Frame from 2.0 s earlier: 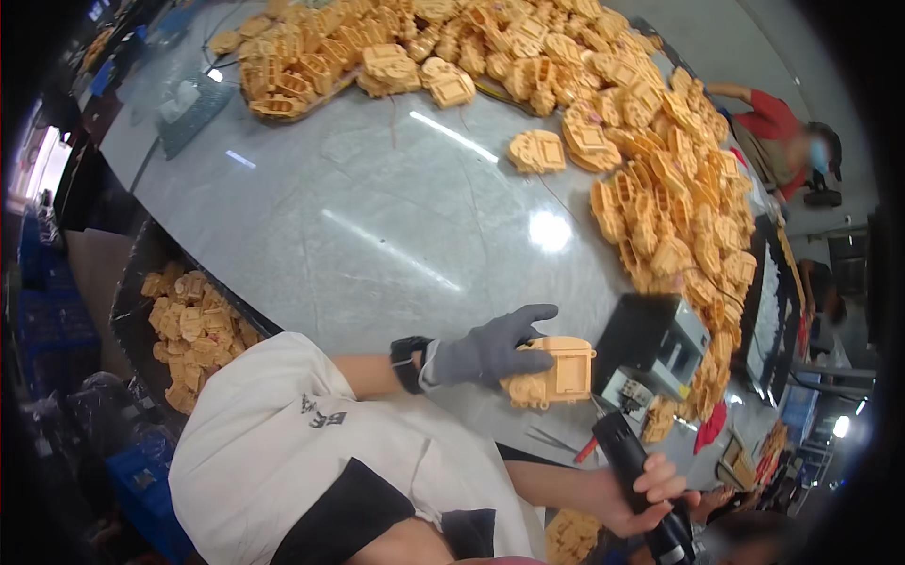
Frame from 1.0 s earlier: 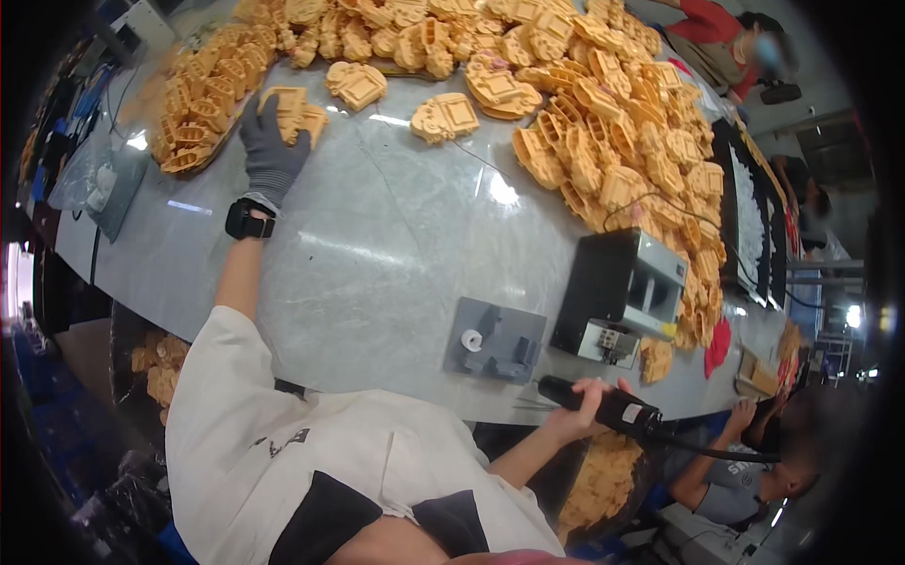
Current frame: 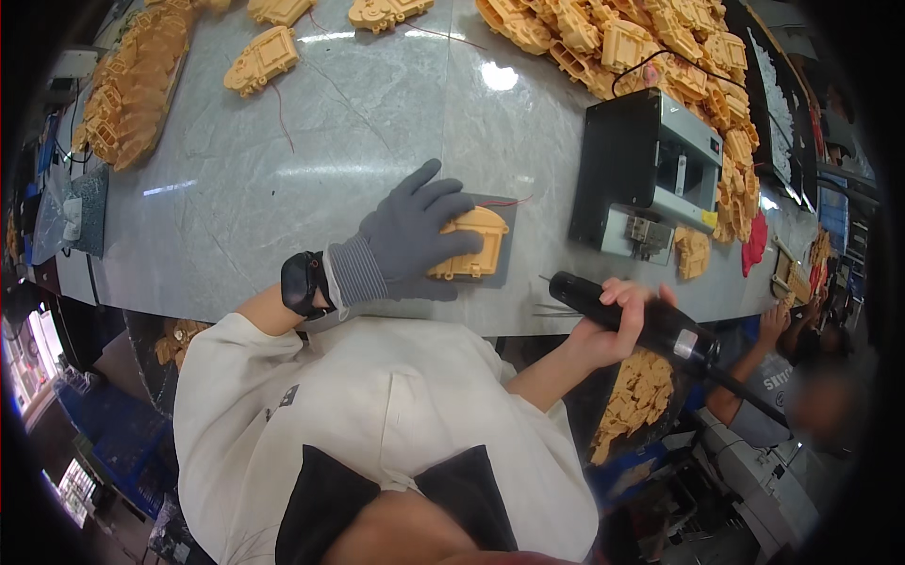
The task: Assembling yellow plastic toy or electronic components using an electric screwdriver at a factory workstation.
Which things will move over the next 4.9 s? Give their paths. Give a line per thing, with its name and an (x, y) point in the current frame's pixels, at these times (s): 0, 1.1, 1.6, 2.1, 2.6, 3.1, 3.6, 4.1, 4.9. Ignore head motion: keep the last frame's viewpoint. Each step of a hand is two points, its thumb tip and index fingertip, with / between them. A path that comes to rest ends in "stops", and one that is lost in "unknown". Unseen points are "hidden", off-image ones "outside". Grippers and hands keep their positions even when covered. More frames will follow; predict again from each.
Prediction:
black electric screwdriver: (633, 319) (676, 361) (610, 327) (586, 320) (741, 318) (633, 368) (533, 325) (567, 338) (595, 319)
yellow plastic housing: (467, 243) (477, 227) (485, 231) (488, 230) (484, 232) stops
left hand: (449, 275)/(473, 237) (449, 263)/(461, 183) (463, 265)/(478, 190) (466, 261)/(483, 195) (461, 263)/(475, 201) (467, 260)/(476, 200) (466, 262)/(476, 196) (467, 265)/(474, 202) (471, 266)/(467, 186)
right hand: (636, 304)/(665, 285) (673, 341)/(717, 325) (590, 314)/(650, 291) (563, 298)/(613, 283) (750, 292)/(779, 286) (636, 379)/(697, 347) (488, 305)/(530, 273) (521, 313)/(580, 289) (595, 324)/(667, 284)

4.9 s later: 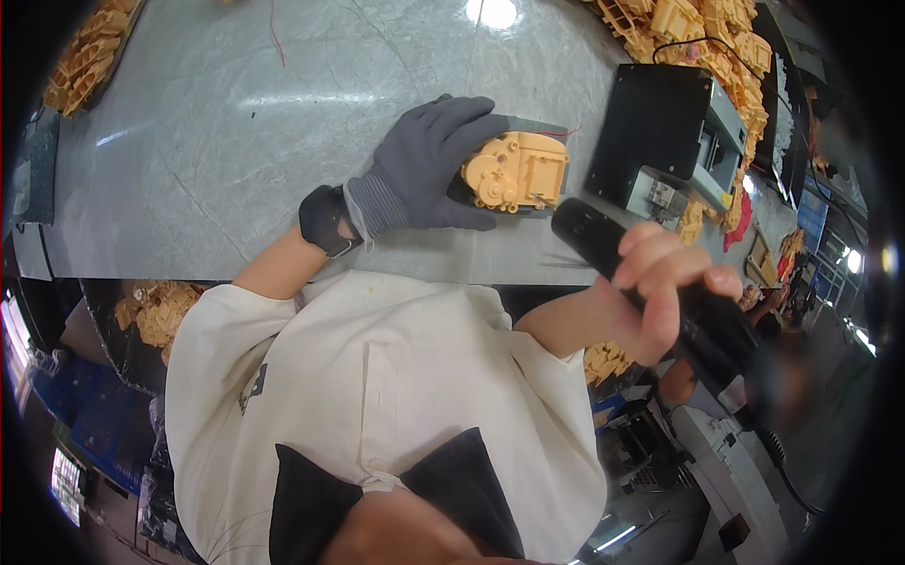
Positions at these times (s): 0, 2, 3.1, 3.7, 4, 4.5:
black electric screwdriver: (665, 297) (712, 315) (737, 295) (733, 292) (732, 264) (736, 275)
yellow plastic housing: hidden outside (536, 180) (524, 174) (528, 178) (531, 180)
left hand: (489, 210)/(501, 122) outside (532, 226)/(571, 151) (483, 203)/(514, 138) (488, 209)/(518, 144) (489, 211)/(521, 147)
right hand: (667, 303)/(734, 276) (733, 324)/(756, 299) (747, 284)/(773, 278) (745, 275)/(770, 267) (730, 239)/(754, 232) (741, 251)/(763, 245)

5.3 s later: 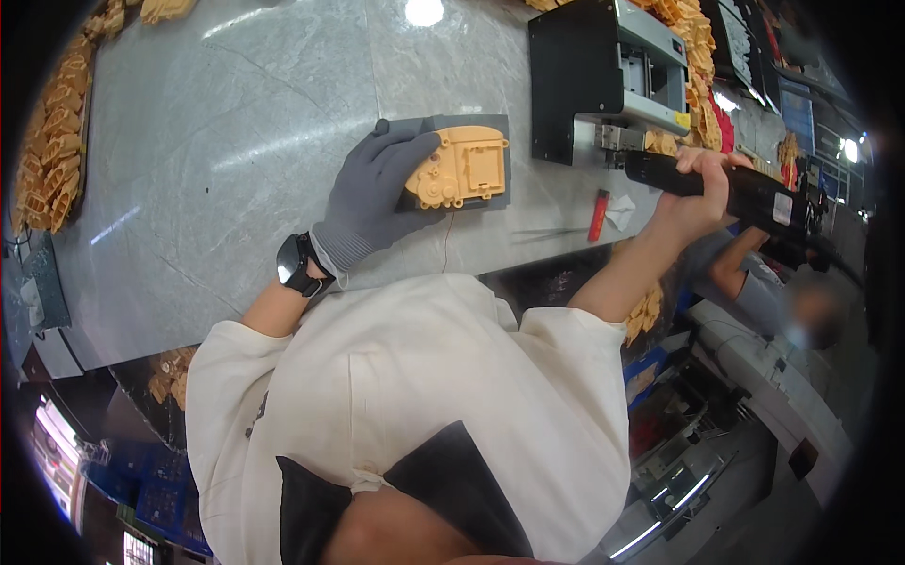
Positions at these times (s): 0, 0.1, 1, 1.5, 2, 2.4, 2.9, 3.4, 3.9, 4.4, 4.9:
black electric screwdriver: (718, 188) (710, 188) (722, 185) (700, 250) (630, 257) (618, 243) (612, 243) (605, 243) (597, 228) (625, 282) (721, 187)
right hand: (708, 159)/(732, 152) (690, 160)/(716, 151) (703, 153)/(727, 146) (688, 219)/(724, 199) (596, 237)/(657, 197) (581, 226)/(640, 185) (586, 233)/(643, 195) (579, 240)/(633, 199) (559, 214)/(611, 178) (617, 261)/(677, 231) (704, 156)/(734, 152)

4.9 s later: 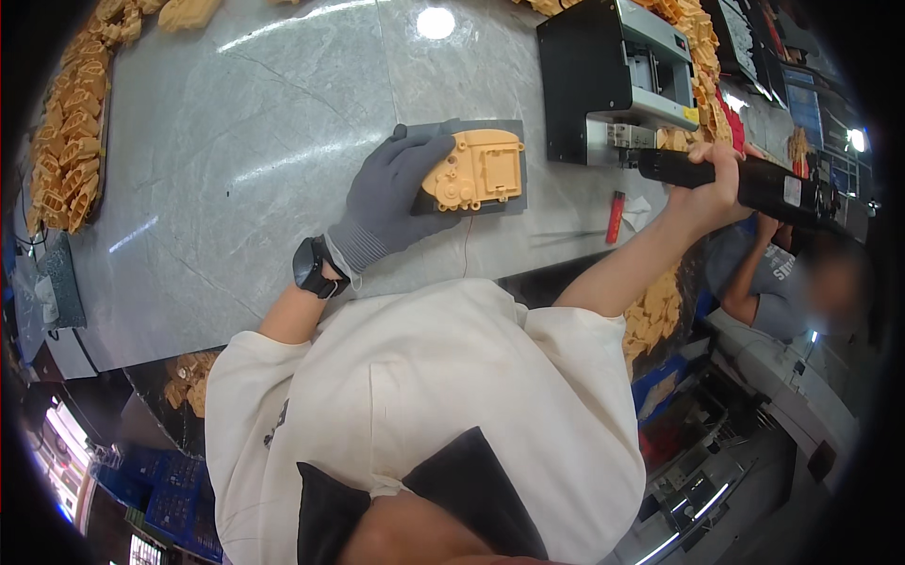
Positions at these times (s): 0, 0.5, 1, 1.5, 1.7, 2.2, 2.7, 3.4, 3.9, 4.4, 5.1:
black electric screwdriver: (733, 181) (619, 258) (585, 236) (565, 244) (572, 241) (759, 243) (693, 254) (625, 126) (620, 128) (612, 118) (592, 116)
yellow plastic housing: (474, 169) (492, 163) (489, 164) (489, 162) (495, 161) (488, 167) stops
left hand: (450, 216)/(451, 145) (463, 203)/(462, 131) (462, 205)/(465, 139) (463, 204)/(466, 137) (470, 212)/(474, 143) (458, 208)/(462, 147) (458, 209)/(463, 148) (460, 207)/(463, 154) (461, 206)/(463, 154) (461, 205)/(461, 154) (468, 202)/(463, 154)
right hand: (714, 150)/(743, 144) (611, 277)/(693, 219) (563, 226)/(624, 171) (516, 221)/(580, 193) (520, 212)/(581, 190) (760, 219)/(787, 196) (680, 238)/(726, 204) (572, 98)/(616, 59) (566, 101)/(619, 60) (553, 99)/(602, 55) (530, 104)/(566, 64)

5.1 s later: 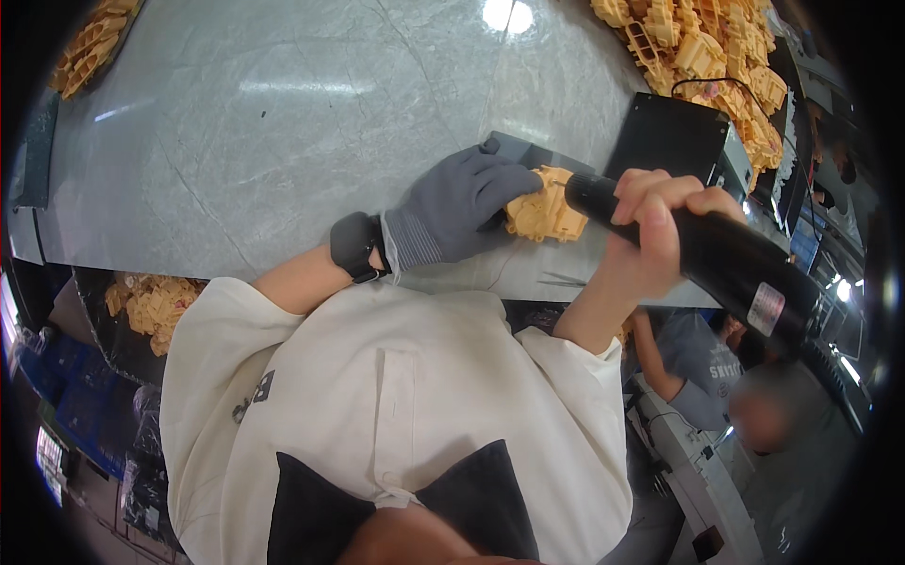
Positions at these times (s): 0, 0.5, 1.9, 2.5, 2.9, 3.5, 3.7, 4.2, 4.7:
black electric screwdriver: (696, 247) (682, 261) (693, 315) (664, 367) (651, 348) (656, 341) (657, 331) (665, 350) (670, 338)
yellow plastic housing: (546, 205) (555, 202) (183, 241) hidden hidden hidden hidden hidden hidden
yellow plastic housing: hidden hidden outside outside (443, 143) (528, 219) (522, 215) (471, 133) (471, 133)
gray assembly fixture: (537, 184) (537, 184) (537, 184) (537, 184) (537, 184) (537, 184) (517, 208) (472, 131) (472, 131)
left hand: (512, 225)/(535, 183) (538, 221)/(543, 141) (194, 285)/(160, 269) outside (435, 176)/(491, 92) (497, 238)/(563, 205) (491, 230)/(561, 194) (527, 186)/(530, 90) (525, 22)/(548, 39)
right hand: (654, 205)/(699, 194) (645, 201)/(701, 196) (712, 312)/(740, 287) (658, 360)/(701, 341) (650, 337)/(691, 314) (657, 333)/(690, 311) (660, 325)/(692, 301) (679, 344)/(699, 330) (683, 330)/(705, 312)

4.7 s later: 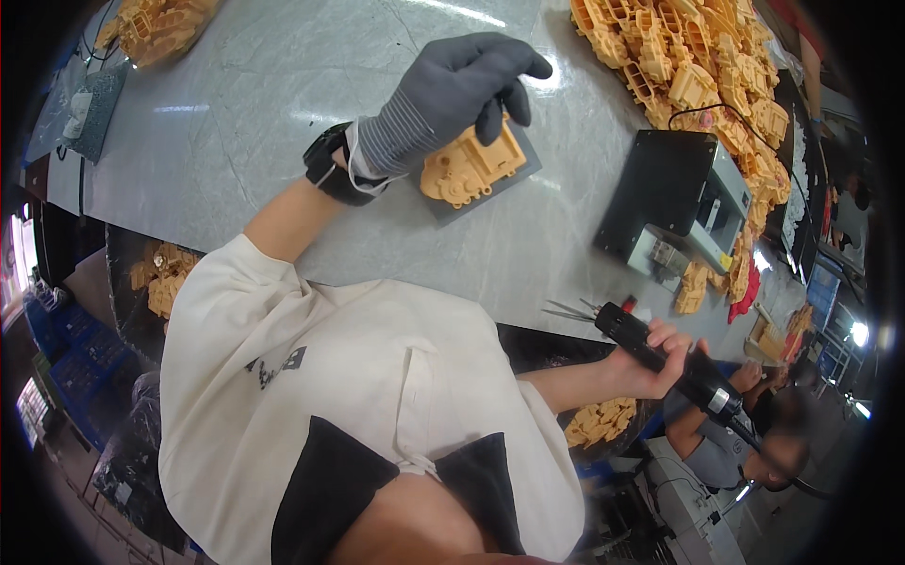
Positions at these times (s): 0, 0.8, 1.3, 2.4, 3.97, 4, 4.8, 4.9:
black electric screwdriver: (669, 364) (615, 206) (634, 259) (586, 198) (606, 202) (609, 200) (597, 182) (635, 274)
yellow plastic housing: (472, 164) (531, 194) (510, 189) (522, 188) (509, 169) (511, 172) (505, 172) (517, 171)
gray assembly fixture: (475, 165) (475, 165) (475, 165) (527, 178) (494, 184) stops
left hand: (512, 53)/(538, 70) (521, 58)/(562, 91) (498, 3)/(540, 51) outside (612, 74)/(588, 72) (601, 81)/(580, 78) (642, 90)/(620, 72) (628, 63)/(585, 60)
right hand: (682, 354)/(706, 338) (568, 204)/(595, 175) (597, 258)/(633, 227) (509, 183)/(554, 155) (546, 168)/(596, 141) (548, 166)/(599, 140) (557, 189)/(591, 140) (616, 269)/(658, 218)

